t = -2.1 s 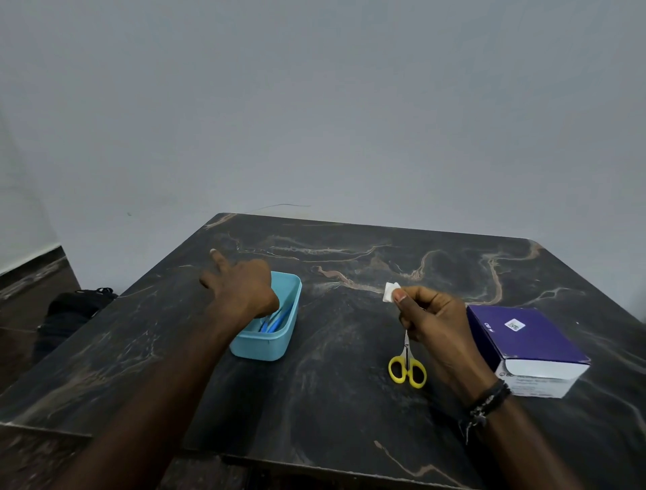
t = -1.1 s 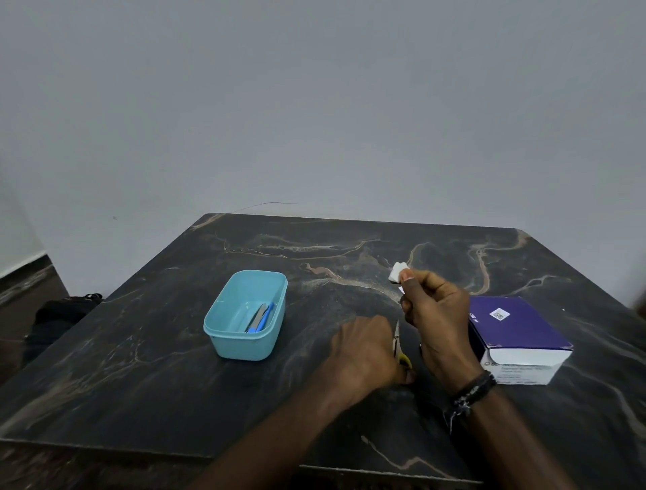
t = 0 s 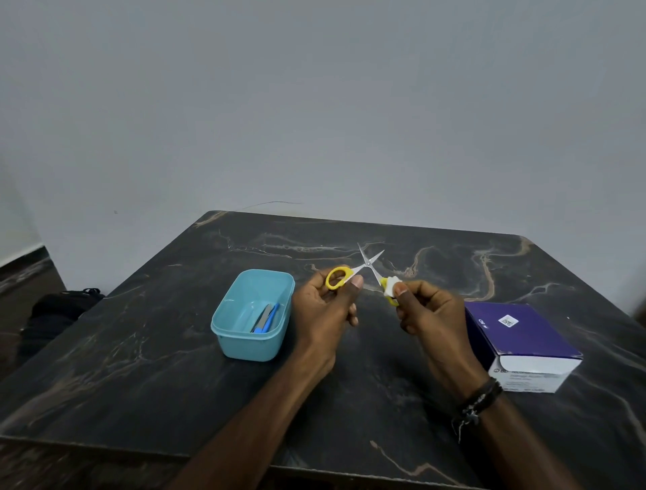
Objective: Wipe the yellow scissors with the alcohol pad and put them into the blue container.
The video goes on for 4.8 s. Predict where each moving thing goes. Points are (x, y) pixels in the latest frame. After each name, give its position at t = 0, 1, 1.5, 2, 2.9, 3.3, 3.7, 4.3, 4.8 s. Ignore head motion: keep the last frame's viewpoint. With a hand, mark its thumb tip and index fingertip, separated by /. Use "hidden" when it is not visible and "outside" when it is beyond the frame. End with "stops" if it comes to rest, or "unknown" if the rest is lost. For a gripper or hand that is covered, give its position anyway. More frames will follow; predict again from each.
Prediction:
yellow-handled scissors: (363, 271) (343, 290) (363, 303) (364, 304) (364, 309) (365, 308) (365, 308) (360, 303) (355, 299)
white alcohol pad: (392, 286) (407, 276) (398, 281) (390, 283) (386, 289) (388, 287) (393, 283) (414, 273) (382, 287)
left hand: (359, 279)/(351, 273) (357, 277)/(362, 279) (372, 291)/(376, 289) (377, 296)/(378, 294) (377, 302)/(382, 303) (376, 303)/(379, 304) (377, 303)/(379, 304) (368, 294)/(371, 298) (363, 289)/(361, 286)
right hand: (396, 286)/(388, 293) (412, 276)/(406, 279) (404, 281)/(397, 279) (398, 284)/(392, 279) (388, 293)/(379, 302) (388, 292)/(381, 298) (393, 288)/(386, 290) (412, 275)/(408, 276) (384, 289)/(374, 289)

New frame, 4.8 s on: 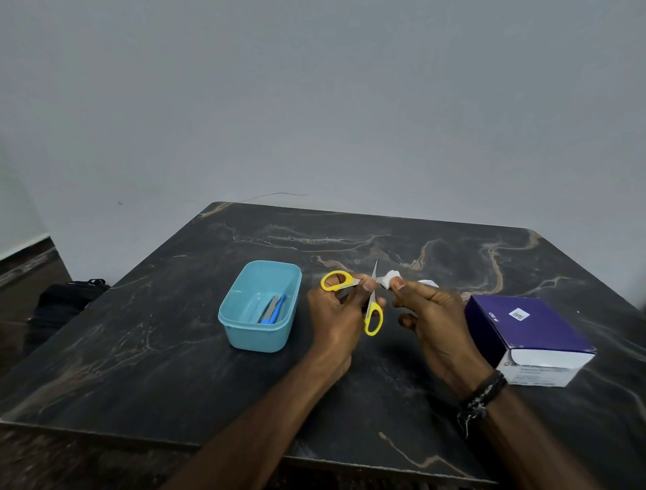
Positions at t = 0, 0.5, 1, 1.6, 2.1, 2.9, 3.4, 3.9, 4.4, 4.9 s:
yellow-handled scissors: (363, 291) (366, 292) (348, 286) (349, 287) (361, 295) (363, 295) (363, 295) (365, 295) (366, 290) (374, 290)
white alcohol pad: (391, 279) (381, 299) (372, 317) (379, 290) (394, 278) (389, 290) (385, 298) stops
left hand: (372, 280)/(370, 278) (375, 282)/(375, 281) (356, 271)/(355, 271) (355, 273)/(351, 272) (375, 285)/(372, 283) (375, 287)/(374, 289) (373, 285)/(372, 287) (375, 290)/(374, 291) (372, 285)/(375, 290) (387, 302)/(384, 298)
right hand: (393, 281)/(382, 281) (388, 287)/(378, 290) (381, 315)/(367, 299) (383, 290)/(380, 277) (402, 281)/(399, 275) (388, 291)/(381, 290) (390, 288)/(380, 293) (385, 299)/(379, 294) (389, 300)/(382, 301) (389, 292)/(383, 290)

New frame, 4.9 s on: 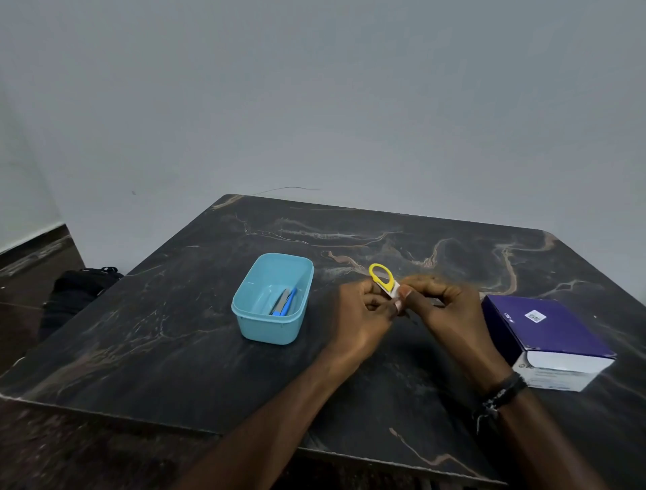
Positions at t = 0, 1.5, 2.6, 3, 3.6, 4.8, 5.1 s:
yellow-handled scissors: (388, 286) (403, 278) (398, 283) (398, 283) (408, 290) (392, 287) (393, 286)
white alcohol pad: (397, 297) (406, 285) (405, 286) (406, 284) (422, 277) (417, 283) (419, 281)
right hand: (402, 289)/(396, 287) (409, 281)/(399, 278) (405, 283)/(397, 293) (409, 282)/(399, 289) (421, 276)/(420, 286) (416, 281)/(413, 289) (416, 282)/(414, 291)

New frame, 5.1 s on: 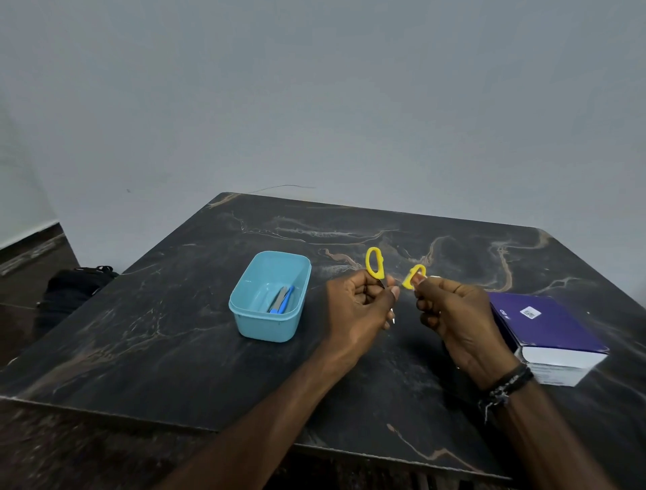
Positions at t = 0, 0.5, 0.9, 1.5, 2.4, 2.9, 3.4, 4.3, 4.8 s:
yellow-handled scissors: (391, 284) (390, 278) (380, 267) (363, 270) (389, 269) (385, 270) (384, 268) (401, 288) (405, 291)
white alcohol pad: (416, 279) (430, 271) (416, 279) (407, 287) (392, 306) (390, 311) (388, 311) (394, 292) (404, 284)
left hand: (394, 288)/(395, 285) (395, 282)/(389, 277) (398, 283)/(380, 266) (377, 272)/(369, 270) (386, 276)/(393, 271) (383, 275)/(389, 269) (379, 272)/(383, 265) (386, 286)/(392, 283) (396, 290)/(407, 290)
right hand: (413, 279)/(411, 289) (422, 270)/(416, 279) (414, 276)/(411, 282) (403, 286)/(398, 291) (388, 300)/(388, 316) (380, 312)/(385, 322) (385, 307)/(382, 317) (393, 291)/(389, 298) (405, 284)/(395, 290)

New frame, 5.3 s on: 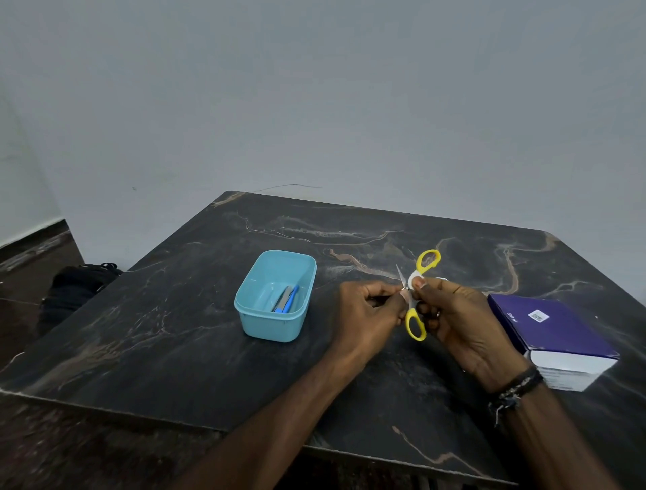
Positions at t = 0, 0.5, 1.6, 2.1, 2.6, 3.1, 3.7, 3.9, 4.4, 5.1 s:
yellow-handled scissors: (413, 290) (413, 290) (418, 299) (414, 295) (387, 278) (376, 275) (371, 271) (381, 278) (384, 281) (380, 278)
white alcohol pad: (414, 280) (410, 280) (435, 269) (441, 270) (406, 285) (402, 283) (388, 303) (395, 298) stops
left hand: (404, 292)/(413, 295) (404, 292)/(408, 294) (410, 299)/(411, 303) (403, 296)/(407, 299) (376, 271)/(374, 272) (378, 271)/(369, 267) (373, 270)/(372, 256) (381, 276)/(381, 263) (386, 275)/(391, 266) (381, 275)/(382, 265)
right hand: (412, 282)/(405, 289) (409, 282)/(404, 293) (431, 271)/(427, 276) (436, 272)/(432, 273) (407, 286)/(404, 290) (402, 286)/(396, 289) (386, 301)/(381, 311) (394, 294)/(389, 304) stops

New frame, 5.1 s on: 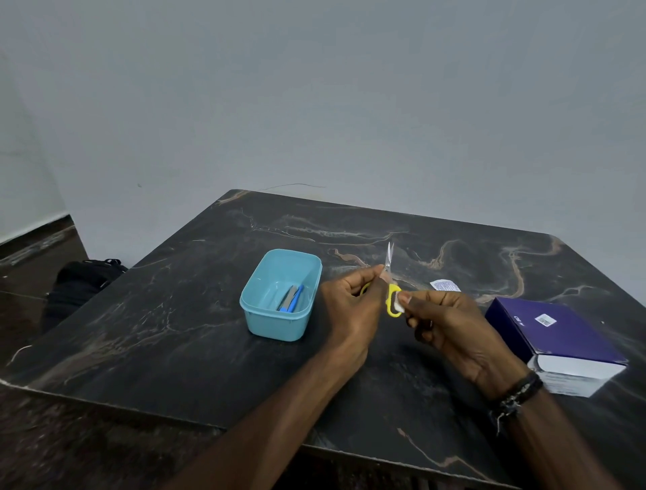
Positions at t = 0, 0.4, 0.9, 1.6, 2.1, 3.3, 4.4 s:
yellow-handled scissors: (387, 279) (386, 277) (396, 286) (403, 276) (391, 266) (405, 283) (405, 285)
white alcohol pad: (400, 302) (395, 305) (405, 299) (415, 284) (395, 270) (408, 259) (412, 257)
left hand: (387, 276)/(388, 266) (386, 276)/(385, 266) (398, 281)/(400, 275) (407, 287)/(411, 276) (395, 279)/(401, 270) (412, 294)/(412, 286) (408, 298)/(413, 293)
right hand: (398, 300)/(392, 308) (395, 302)/(388, 313) (400, 298)/(397, 306) (414, 283)/(411, 287) (393, 263)/(390, 274) (407, 260)/(400, 271) (411, 260)/(402, 266)

